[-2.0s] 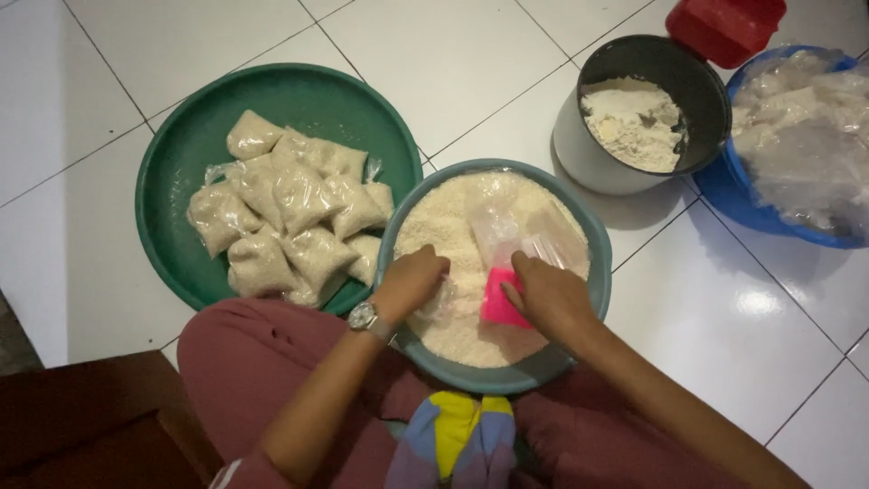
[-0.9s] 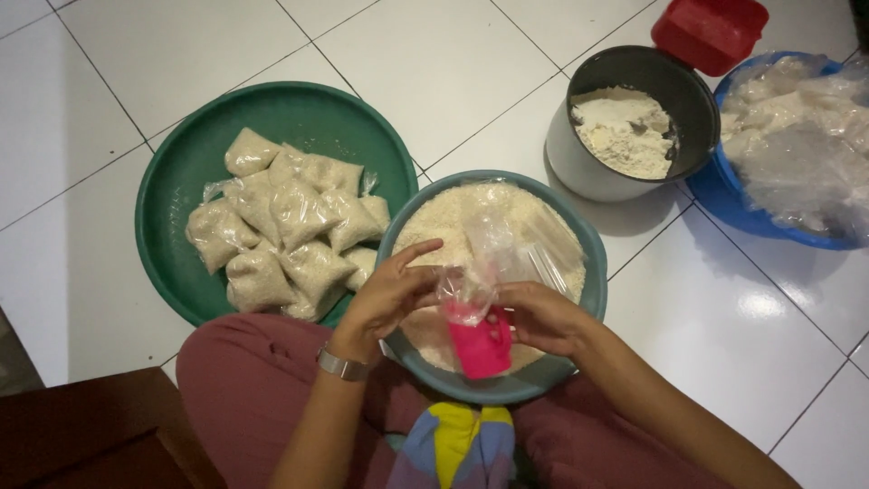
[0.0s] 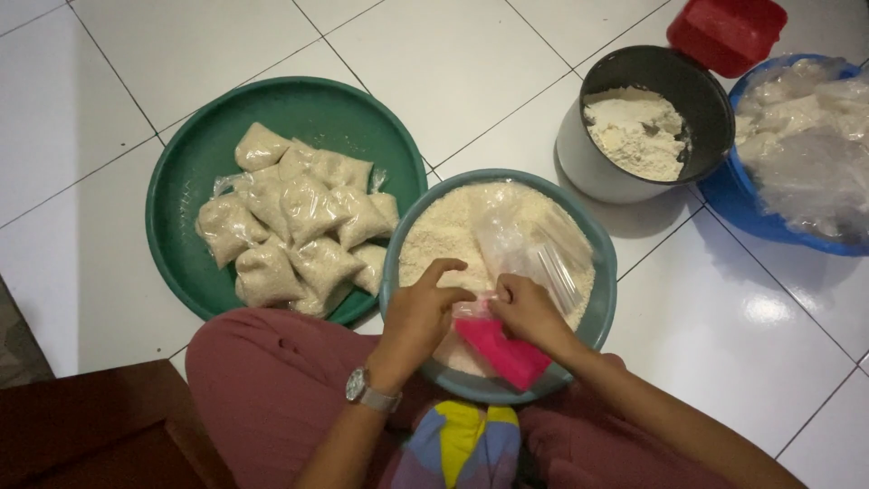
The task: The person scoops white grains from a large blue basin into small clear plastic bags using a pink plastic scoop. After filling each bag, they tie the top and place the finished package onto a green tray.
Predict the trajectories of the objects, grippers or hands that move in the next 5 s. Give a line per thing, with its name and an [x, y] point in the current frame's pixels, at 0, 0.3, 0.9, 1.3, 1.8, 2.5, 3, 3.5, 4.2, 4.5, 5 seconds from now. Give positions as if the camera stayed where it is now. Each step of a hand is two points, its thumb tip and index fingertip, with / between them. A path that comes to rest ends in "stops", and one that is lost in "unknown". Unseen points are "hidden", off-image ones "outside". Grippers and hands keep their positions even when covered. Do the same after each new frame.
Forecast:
pink plastic scoop cup: [504, 350] [511, 336] [533, 327] [499, 338] [500, 275] [501, 234] [491, 232] [490, 230] [480, 235] [524, 265] [504, 326]
small clear plastic bag: [470, 311] [457, 294] [447, 285] [431, 277] [439, 284] [459, 293] [455, 294] [452, 293] [437, 291] [440, 284] [436, 279]
left hand: [445, 305]/[470, 305] [433, 292]/[453, 277] [422, 282]/[449, 267] [409, 273]/[426, 246] [435, 288]/[439, 257] [456, 292]/[468, 266] [474, 298]/[466, 262] [474, 296]/[466, 260] [465, 291]/[458, 255] [430, 271]/[441, 250] [423, 269]/[438, 250]
right hand: [488, 304]/[503, 307] [478, 311]/[507, 310] [513, 334]/[517, 325] [497, 320]/[505, 318] [525, 286]/[534, 282] [507, 274]/[530, 272] [498, 285]/[521, 287] [498, 284]/[519, 286] [487, 292]/[504, 297] [526, 291]/[541, 277] [502, 325]/[505, 312]

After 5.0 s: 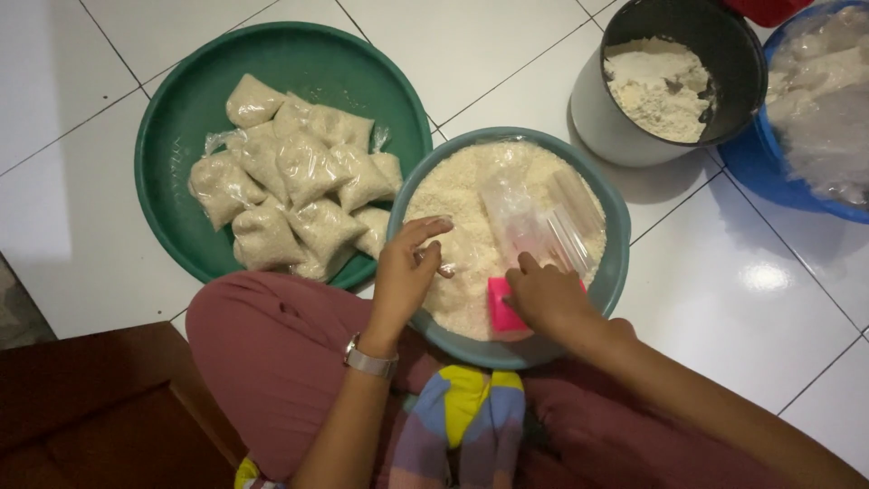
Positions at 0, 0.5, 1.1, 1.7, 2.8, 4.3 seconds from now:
pink plastic scoop cup: [516, 303] [484, 311] [522, 304] [525, 224] [520, 210] [513, 215]
small clear plastic bag: [449, 255] [442, 275] [452, 284] [470, 287] [474, 291] [469, 299]
left hand: [435, 245]/[451, 224] [434, 267]/[460, 272] [433, 265]/[457, 263] [457, 269]/[476, 250] [467, 256]/[484, 241] [482, 249]/[494, 239]
right hand: [514, 302]/[518, 289] [484, 300]/[490, 292] [543, 293]/[531, 283] [543, 260]/[569, 246] [524, 265]/[546, 266] [514, 270]/[534, 281]

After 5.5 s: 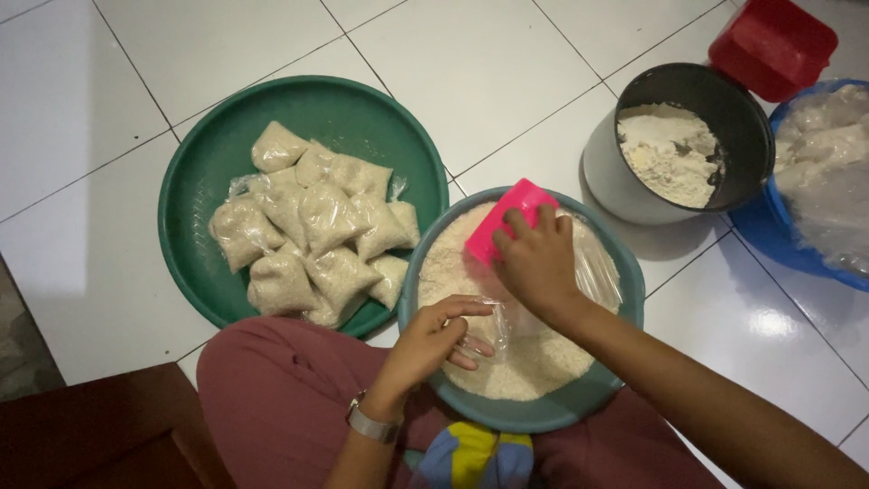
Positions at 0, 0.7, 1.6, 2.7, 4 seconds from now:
pink plastic scoop cup: [508, 220] [522, 236] [518, 262] [507, 265] [523, 215]
left hand: [463, 327]/[493, 311] [464, 319]/[483, 299] [465, 313]/[472, 281] [479, 302]/[481, 279] [470, 321]/[485, 333]
right hand: [501, 259]/[505, 243] [539, 239]/[554, 225] [520, 314]/[544, 315] [512, 321]/[521, 316] [515, 241]/[510, 236]

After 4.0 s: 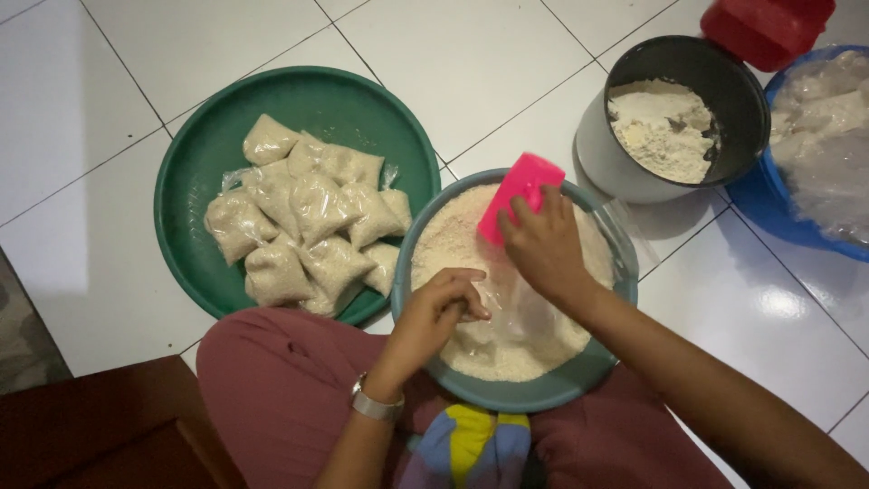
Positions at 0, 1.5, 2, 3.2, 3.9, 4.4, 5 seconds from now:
pink plastic scoop cup: [519, 197] [515, 233] [532, 226] [502, 244] [510, 210] [508, 197] [480, 240]
small clear plastic bag: [481, 310] [468, 306] [471, 303] [463, 322] [466, 302] [458, 309] [453, 315]
left hand: [466, 302]/[481, 313] [463, 291]/[470, 263] [463, 293]/[474, 262] [475, 275]/[481, 262] [448, 288]/[465, 265] [434, 290]/[456, 269] [429, 300]/[456, 285]
right hand: [512, 224]/[506, 218] [513, 286]/[543, 279] [534, 279]/[560, 273] [514, 301]/[525, 294] [516, 267]/[536, 248] [497, 226]/[505, 199] [474, 250]/[488, 227]

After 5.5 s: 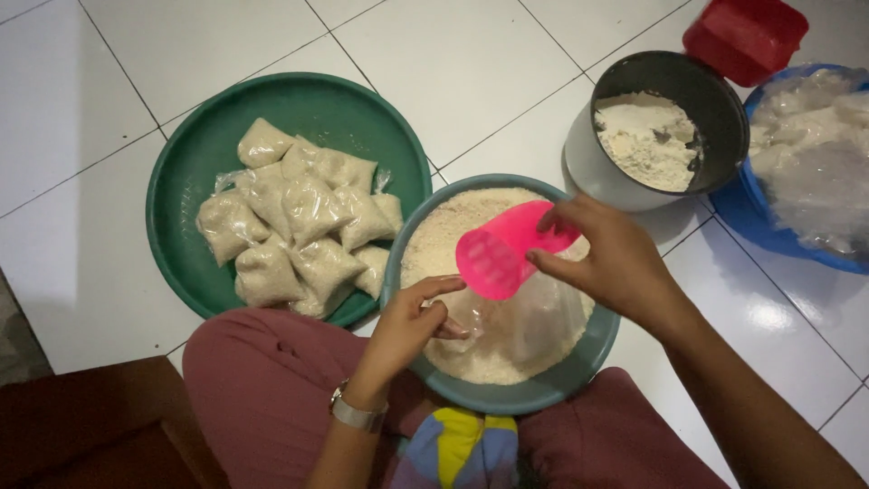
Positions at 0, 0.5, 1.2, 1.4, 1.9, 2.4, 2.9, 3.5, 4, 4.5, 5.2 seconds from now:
pink plastic scoop cup: [513, 249] [509, 243] [498, 245] [497, 246] [493, 249] [518, 207] [512, 225] [514, 245] [526, 232] [519, 238] [509, 241]
left hand: [441, 308]/[465, 282] [455, 299]/[470, 274] [461, 289]/[474, 278] [461, 288]/[475, 278] [467, 288]/[477, 277] [450, 311]/[461, 294] [437, 304]/[472, 295] [439, 303]/[468, 305] [454, 296]/[478, 277] [457, 298]/[477, 274] [456, 291]/[473, 268]
right hand: [532, 258]/[542, 234] [515, 292]/[535, 279] [508, 302]/[522, 295] [508, 301]/[521, 296] [505, 305]/[514, 298] [519, 260]/[534, 241] [508, 261]/[501, 240] [524, 249]/[524, 228] [543, 248]/[538, 215] [516, 285]/[512, 243] [502, 296]/[499, 256]

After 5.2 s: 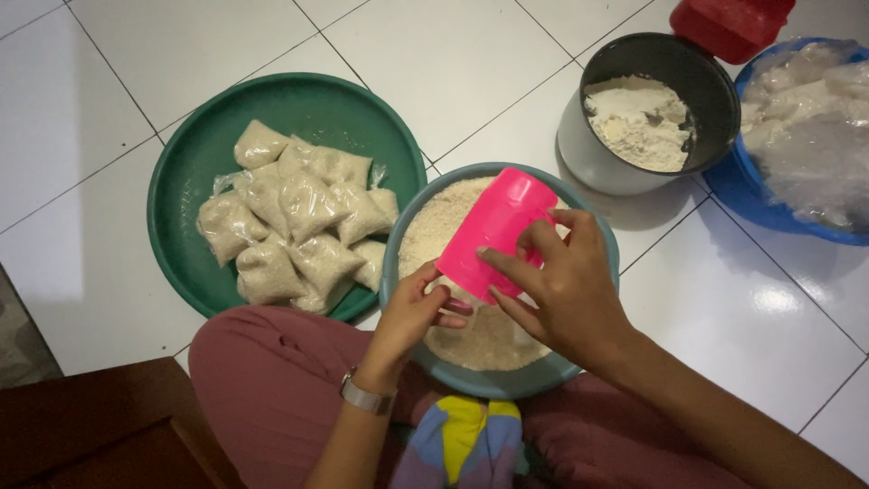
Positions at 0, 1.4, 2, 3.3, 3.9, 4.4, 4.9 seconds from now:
pink plastic scoop cup: [496, 234] [495, 234] [491, 231] [484, 242] [496, 228] [477, 236] [474, 235]
left hand: [449, 287]/[466, 263] [445, 283]/[462, 262] [450, 274]/[466, 268] [447, 315]/[443, 288] [439, 307]/[459, 269] [437, 289]/[451, 283] [448, 267]/[463, 268]
right hand: [492, 288]/[487, 249] [489, 291]/[482, 254] [480, 295]/[481, 264] [481, 265]/[479, 239] [509, 245]/[506, 206] [476, 288]/[476, 247] [478, 290]/[469, 253]

